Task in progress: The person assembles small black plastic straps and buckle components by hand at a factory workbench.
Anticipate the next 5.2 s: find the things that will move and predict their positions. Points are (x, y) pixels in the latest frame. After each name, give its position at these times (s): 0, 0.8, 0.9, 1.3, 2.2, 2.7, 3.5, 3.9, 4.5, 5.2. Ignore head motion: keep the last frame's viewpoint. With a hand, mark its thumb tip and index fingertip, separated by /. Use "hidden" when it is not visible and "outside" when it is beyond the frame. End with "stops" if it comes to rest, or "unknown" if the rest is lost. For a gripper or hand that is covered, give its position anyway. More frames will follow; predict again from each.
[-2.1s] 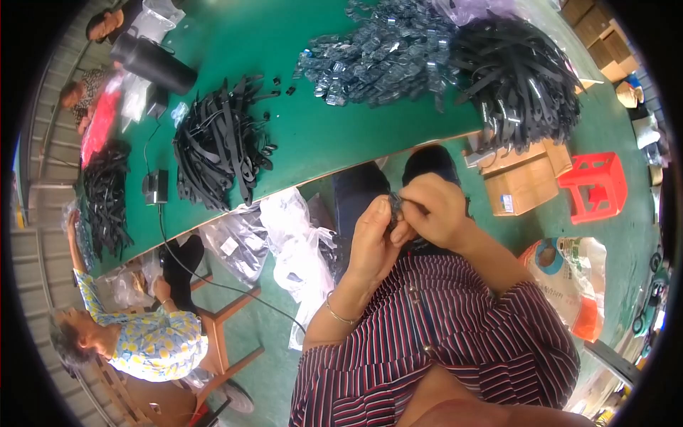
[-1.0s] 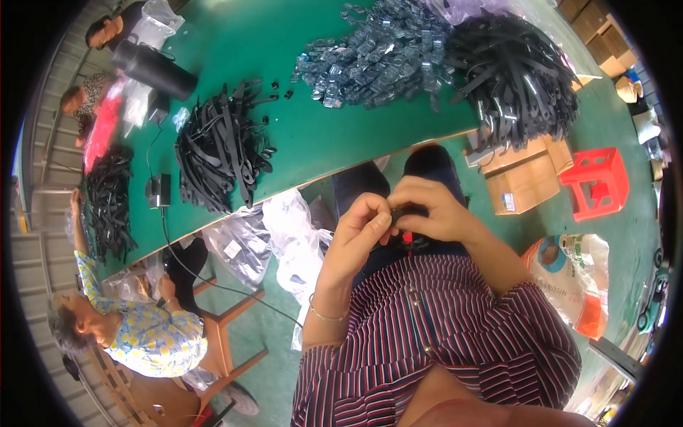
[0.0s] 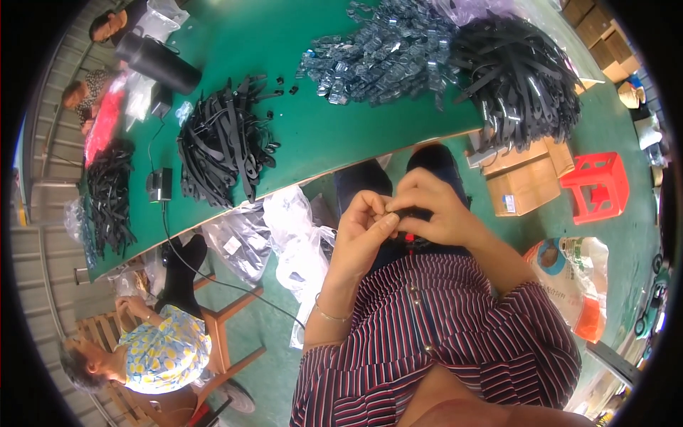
black strap with buckle: (397, 219) (402, 237) (399, 223) (405, 211) (416, 236) (421, 235) hidden hidden hidden hidden
black plastic strap: hidden hidden hidden hidden hidden (508, 51) (501, 64) (376, 131) (451, 131) (453, 136)
black plastic strap: hidden hidden hidden hidden hidden hidden (232, 119) (285, 99) (431, 113) (427, 133)
left hand: (391, 214)/(385, 210) (393, 241)/(394, 243) (394, 227)/(399, 231) (391, 219)/(397, 224) (364, 252)/(367, 240) (364, 240)/(362, 225) (236, 123)/(228, 123) (281, 114)/(277, 111) (324, 91)/(313, 84) (305, 102)/(300, 98)
right hand: (402, 220)/(398, 200) (417, 226)/(429, 242) (408, 226)/(415, 230) (405, 223)/(400, 203) (450, 233)/(451, 222) (505, 56)/(513, 49) (510, 48)/(486, 33) (358, 100)/(334, 104) (437, 109)/(419, 115) (437, 137)/(419, 145)

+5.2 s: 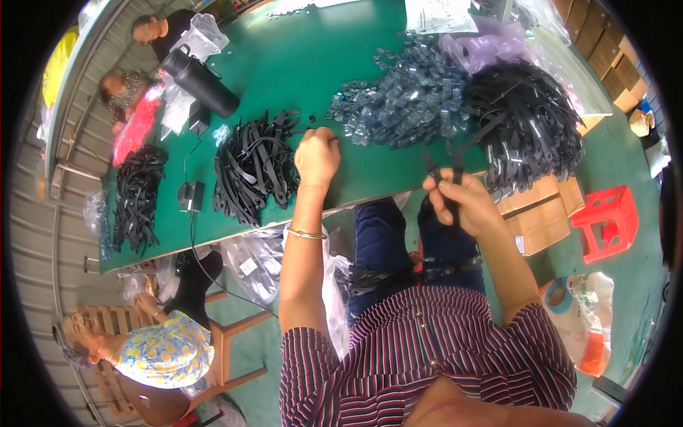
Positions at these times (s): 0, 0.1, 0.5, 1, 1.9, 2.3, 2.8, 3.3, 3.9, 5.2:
black plastic strap: (458, 178) (457, 179) (451, 179) (448, 186) (432, 246) (437, 244) (458, 222) (441, 242) (433, 241) hidden
black plastic strap: (435, 175) (435, 175) (428, 180) (428, 184) (417, 229) (420, 226) (418, 231) (412, 244) (411, 244) (401, 254)
translucent blue-gray buckle: hidden hidden hidden (337, 130) (395, 222) (402, 226) (408, 230) (400, 246) hidden hidden
left hand: (332, 142)/(329, 137) (319, 137)/(315, 134) (347, 128)/(336, 123) (348, 138)/(341, 135) (379, 216)/(397, 221) (391, 222)/(401, 222) (404, 231)/(405, 223) (397, 239)/(398, 247) (398, 244)/(394, 247) (416, 258)/(410, 248)
right hand: (444, 179)/(428, 186) (443, 180)/(429, 186) (437, 182)/(424, 188) (435, 186)/(419, 193) (417, 237)/(409, 216) (416, 235)/(413, 216) (429, 235)/(428, 237) (414, 255)/(412, 236) (413, 254)/(410, 236) (412, 245)/(422, 247)

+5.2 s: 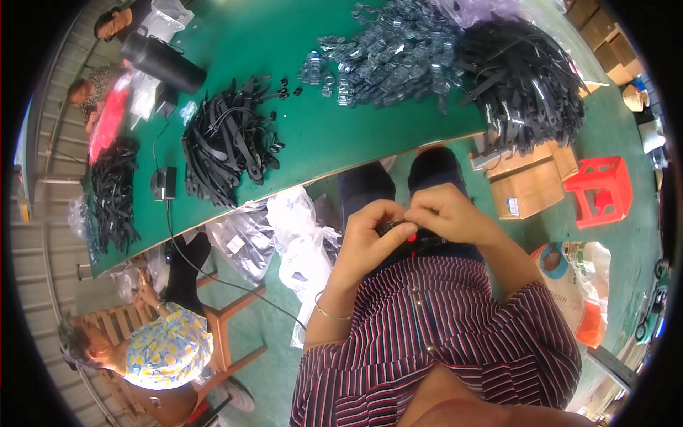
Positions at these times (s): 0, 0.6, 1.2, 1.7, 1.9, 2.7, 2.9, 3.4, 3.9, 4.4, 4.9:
black plastic strap: hidden hidden (439, 207) (414, 188) (416, 185) (404, 190) (407, 201) (403, 202) (402, 199) (399, 203) (399, 204)
black plastic strap: (396, 226) (413, 237) (414, 211) (388, 211) hidden hidden hidden hidden hidden hidden hidden
translucent blue-gray buckle: hidden hidden hidden (348, 188) (390, 197) (386, 193) (393, 198) (391, 200) (389, 196) (387, 204) (390, 206)
left hand: (413, 230)/(405, 219) (395, 231)/(402, 239) (393, 215)/(403, 226) (352, 188)/(370, 185) (408, 204)/(405, 192) (379, 195)/(387, 199) (377, 195)/(387, 210) (374, 197)/(387, 214) (376, 194)/(388, 205) (371, 199)/(389, 211) (373, 202)/(389, 212)
right hand: (408, 216)/(418, 217) (428, 221)/(436, 236) (409, 225)/(404, 205) (414, 205)/(407, 173) (411, 200)/(402, 156) (412, 192)/(411, 186) (407, 195)/(404, 191) (406, 198)/(402, 194) (407, 192)/(404, 187) (405, 196)/(401, 194) (402, 199)/(400, 196)

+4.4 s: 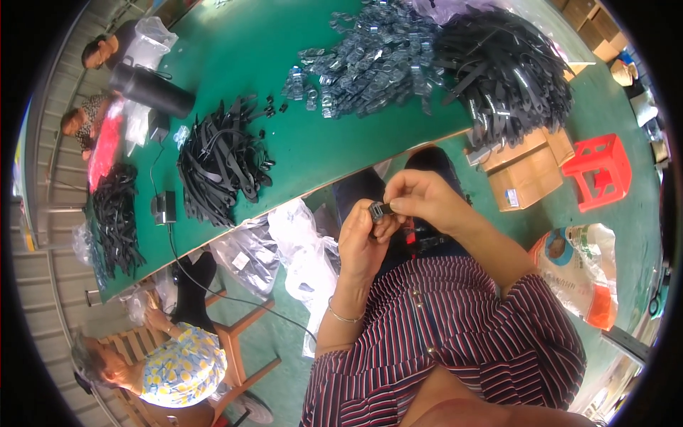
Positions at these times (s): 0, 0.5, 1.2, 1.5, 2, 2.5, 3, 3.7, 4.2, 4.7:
black plastic strap: (388, 209) (389, 211) (387, 208) (382, 203) (394, 209) (393, 217) (379, 222) (395, 219) (397, 210) (407, 240)
translucent blue-gray buckle: (377, 211) (381, 213) (381, 208) (373, 204) (375, 217) hidden hidden hidden hidden (422, 237)
left hand: (360, 208)/(380, 218) (363, 210)/(380, 219) (372, 211)/(384, 212) (376, 209)/(375, 207) (372, 213)/(378, 209) (376, 218)/(373, 223) (391, 222)/(385, 215) (382, 222)/(391, 226) (378, 220)/(387, 220) (363, 264)/(366, 248)
right hand: (394, 202)/(391, 200) (392, 205)/(389, 203) (389, 201)/(385, 198) (397, 204)/(399, 207) (391, 219)/(384, 205) (391, 227)/(383, 213) (394, 215)/(405, 218) (394, 227)/(394, 218) (397, 222)/(389, 204) (444, 237)/(441, 222)

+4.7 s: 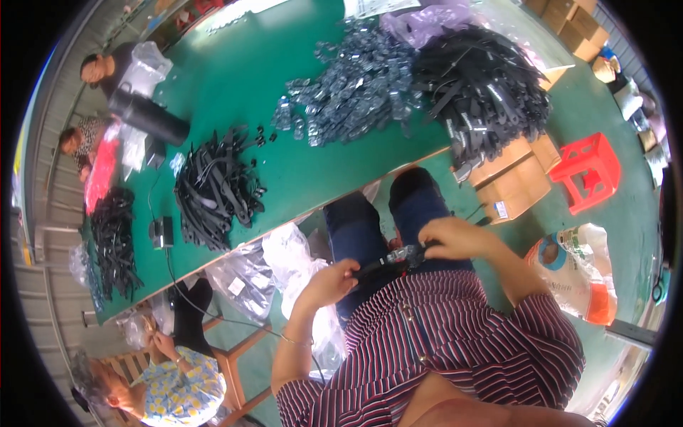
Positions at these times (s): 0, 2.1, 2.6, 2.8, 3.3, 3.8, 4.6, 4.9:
black plastic strap: hidden (507, 16) (434, 127) (357, 168) (346, 158) (411, 175) (408, 224) (407, 236)
black plastic strap: hidden (215, 156) (208, 158) (209, 147) (311, 158) (396, 152) (384, 214) (384, 225)
translucent blue-gray buckle: hidden hidden hidden hidden hidden (283, 120) (360, 212) (359, 222)
left hand: (353, 285)/(355, 270) (219, 160)/(208, 158) (209, 155)/(209, 156) (223, 157)/(223, 169) (272, 170)/(270, 167) (300, 129)/(292, 128) (342, 212)/(360, 213) (339, 218)/(359, 219)
right hand: (429, 254)/(424, 240) (504, 16)/(482, 5) (419, 123)/(406, 129) (331, 169)/(317, 162) (339, 128)/(348, 132) (401, 152)/(382, 150) (385, 224)/(373, 203) (386, 235)/(373, 213)

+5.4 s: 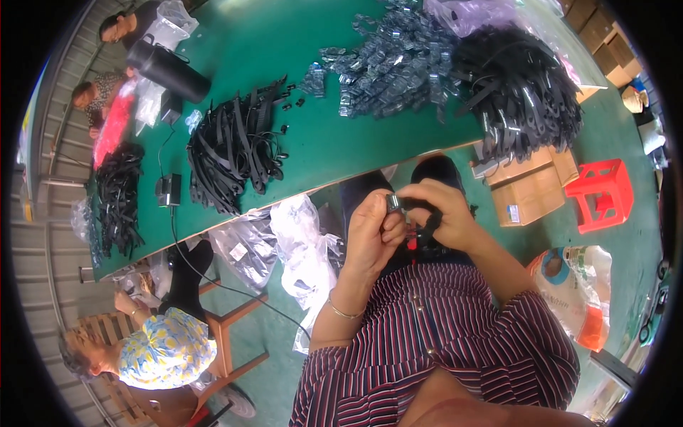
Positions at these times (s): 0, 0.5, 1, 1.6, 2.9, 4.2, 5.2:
black plastic strap: (432, 222) (454, 197) (443, 210) (444, 216) (447, 211) (407, 197) (411, 204)
black plastic strap: (414, 204) (412, 206) (413, 217) (411, 222) (408, 233) hidden hidden
translucent blue-gray buckle: (393, 202) (400, 207) (397, 222) hidden hidden hidden hidden
left hand: (376, 195)/(391, 200) (396, 208)/(397, 205) (393, 220)/(393, 221) (393, 227)/(390, 230) (393, 230)/(400, 236) (377, 202)/(388, 206) (389, 209)/(392, 208)
right hand: (411, 215)/(404, 193) (422, 206)/(420, 208) (408, 232)/(404, 214) (407, 238)/(400, 219) (421, 225)/(428, 239) (416, 194)/(408, 194) (406, 211)/(406, 202)

